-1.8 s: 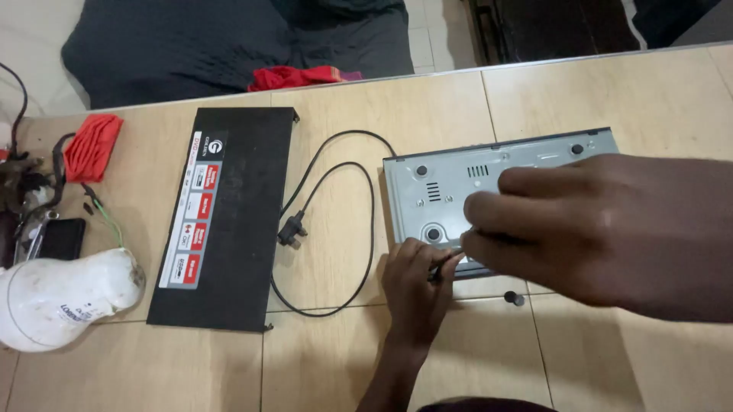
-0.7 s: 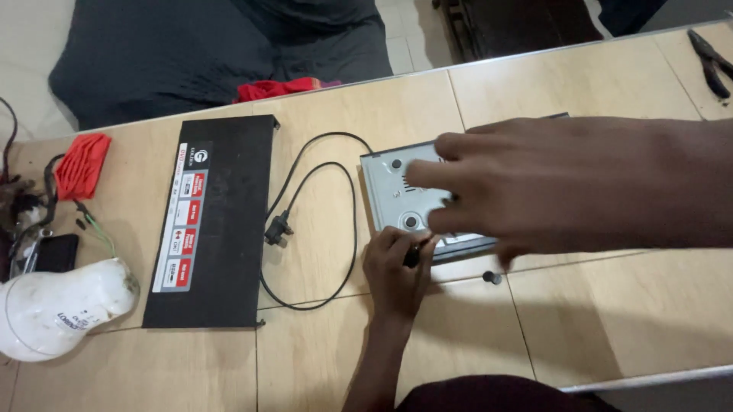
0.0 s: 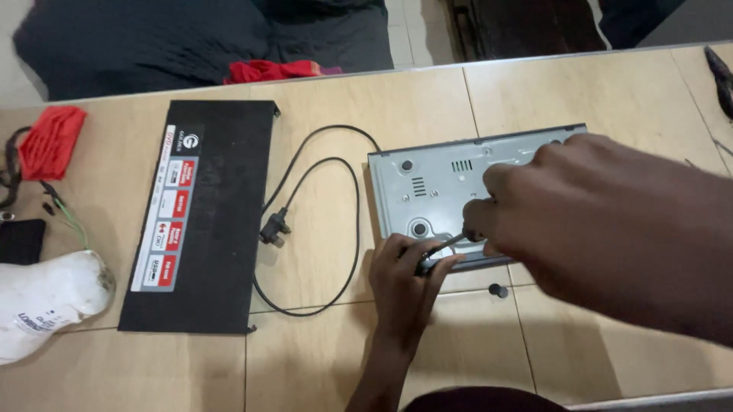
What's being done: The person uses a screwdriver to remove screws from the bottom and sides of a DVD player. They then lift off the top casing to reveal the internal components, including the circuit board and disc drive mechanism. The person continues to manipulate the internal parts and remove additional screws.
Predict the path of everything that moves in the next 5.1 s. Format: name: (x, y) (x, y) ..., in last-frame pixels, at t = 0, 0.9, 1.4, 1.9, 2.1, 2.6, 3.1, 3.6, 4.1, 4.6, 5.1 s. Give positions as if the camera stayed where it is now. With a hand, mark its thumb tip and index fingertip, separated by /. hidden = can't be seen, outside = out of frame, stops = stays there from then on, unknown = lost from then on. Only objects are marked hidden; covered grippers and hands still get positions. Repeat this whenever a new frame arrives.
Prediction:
black and yellow long screwdriver: (465, 236) (470, 232) (449, 258) (464, 232) (455, 237) (450, 247) (473, 219) (445, 231) (485, 236) (452, 243) (465, 222)
left hand: (460, 255)/(440, 244) (446, 250)/(440, 239) (444, 250)/(438, 252) (467, 267)/(437, 244) (446, 248)/(437, 247) (438, 250)/(432, 251) (450, 248)/(437, 240) (462, 264)/(434, 249) (456, 257)/(411, 237) (429, 266)/(378, 246) (432, 262)/(386, 239)
right hand: (538, 227)/(518, 241) (477, 230)/(514, 210) (488, 234)/(510, 245) (468, 228)/(491, 199) (476, 221)/(498, 218) (475, 248)/(487, 228) (463, 207)/(528, 189) (470, 225)/(497, 235) (490, 235)/(535, 240) (470, 259)/(490, 263) (479, 215)/(479, 227)

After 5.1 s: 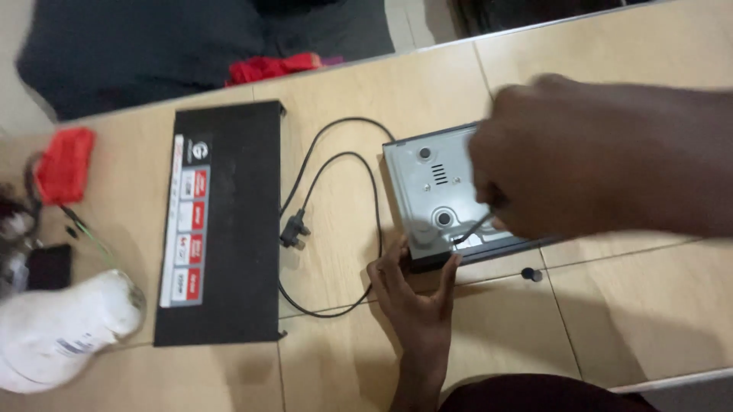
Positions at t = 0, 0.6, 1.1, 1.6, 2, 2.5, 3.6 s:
black and yellow long screwdriver: (490, 214) (677, 160) outside outside outside outside outside
left hand: (456, 256)/(406, 236) (448, 272)/(478, 245) (531, 234)/(558, 222) (650, 210)/(640, 192) (653, 211)/(638, 196) (648, 216)/(628, 195) (647, 217)/(641, 199)
right hand: (506, 206)/(505, 218) (699, 167)/(696, 151) outside outside outside outside outside

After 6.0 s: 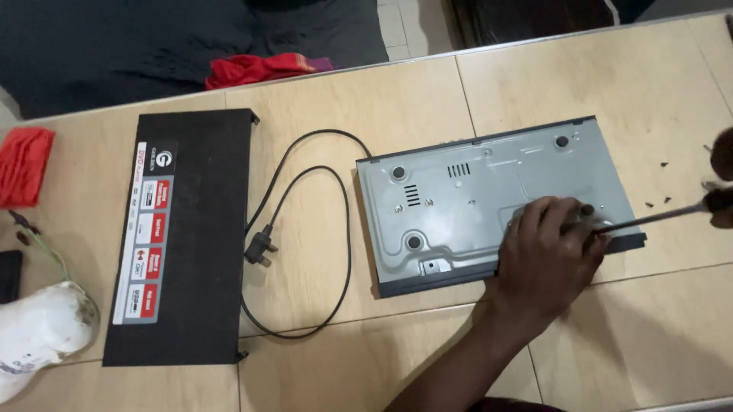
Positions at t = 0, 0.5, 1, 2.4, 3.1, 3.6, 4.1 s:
black and yellow long screwdriver: hidden hidden (709, 223) (698, 229) outside (604, 322) (676, 267)
left hand: (605, 237)/(593, 225) (605, 242)/(594, 239) (607, 243)/(597, 229) (607, 244)/(607, 241) (632, 281)/(606, 237) (407, 302)/(395, 294) (423, 305)/(376, 265)

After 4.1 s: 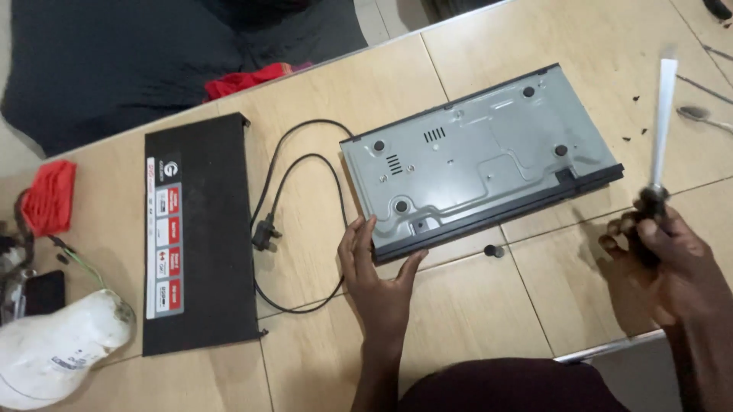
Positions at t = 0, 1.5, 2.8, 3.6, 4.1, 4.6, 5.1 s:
black and yellow long screwdriver: (656, 181) outside outside outside outside outside outside
DVD player with grey metal base and black front: (478, 164) (523, 164) (510, 172) (508, 167) (514, 161) (513, 166) (539, 155)
left hand: (422, 249)/(373, 219) (415, 239)/(357, 184) (375, 211)/(358, 198) (368, 194)/(349, 175) (375, 184)/(365, 164) (535, 178)/(526, 123) (701, 143)/(694, 116)
right hand: (638, 226)/(633, 209) (664, 160)/(695, 175) (699, 173)/outside (687, 169)/outside (695, 156)/(730, 125) (689, 178)/(720, 138) (697, 182)/(717, 144)

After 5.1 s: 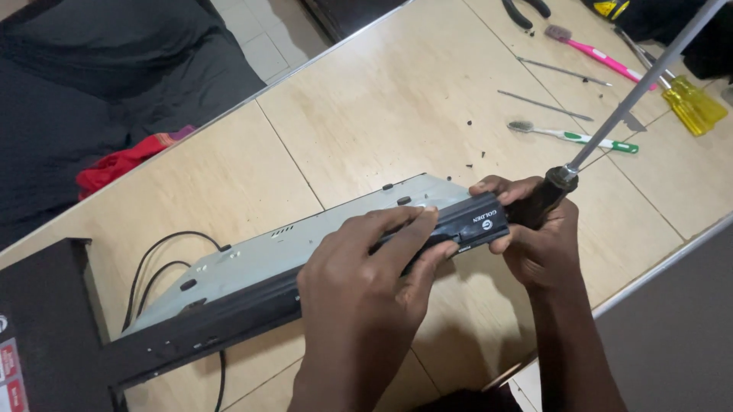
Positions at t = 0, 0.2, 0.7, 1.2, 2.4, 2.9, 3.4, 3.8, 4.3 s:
black and yellow long screwdriver: (583, 154) (581, 154) (578, 154) (577, 147) (574, 137) (570, 133) (567, 125) (552, 121) (551, 113)
DVD player with grey metal base and black front: (315, 275) (313, 273) (342, 251) (311, 258) (300, 272) (297, 266) (294, 256) (289, 245) (287, 237)
left hand: (448, 243)/(435, 217) (445, 239)/(436, 218) (508, 330)/(527, 318) (302, 286)/(271, 289) (443, 257)/(480, 243) (464, 237)/(486, 232) (451, 221)/(467, 210) (454, 212)/(444, 179) (423, 211)/(441, 169)
right hand: (491, 246)/(503, 201) (490, 245)/(502, 204) (504, 227)/(515, 188) (501, 234)/(510, 186) (486, 234)/(501, 195) (483, 228)/(499, 191) (486, 216)/(496, 179) (487, 197)/(493, 170) (482, 191)/(491, 160)

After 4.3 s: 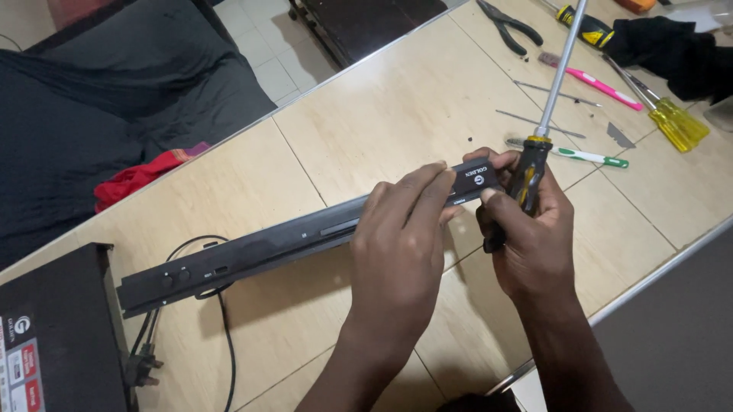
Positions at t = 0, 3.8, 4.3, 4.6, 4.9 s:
black and yellow long screwdriver: (544, 126) hidden hidden hidden (530, 179)
DVD player with grey metal base and black front: (312, 233) (262, 278) (297, 270) (316, 264) (338, 258)
left hand: (434, 210)/(449, 173) (186, 333)/(164, 315) (218, 324)/(175, 317) (241, 314)/(142, 322) (234, 319)/(110, 342)

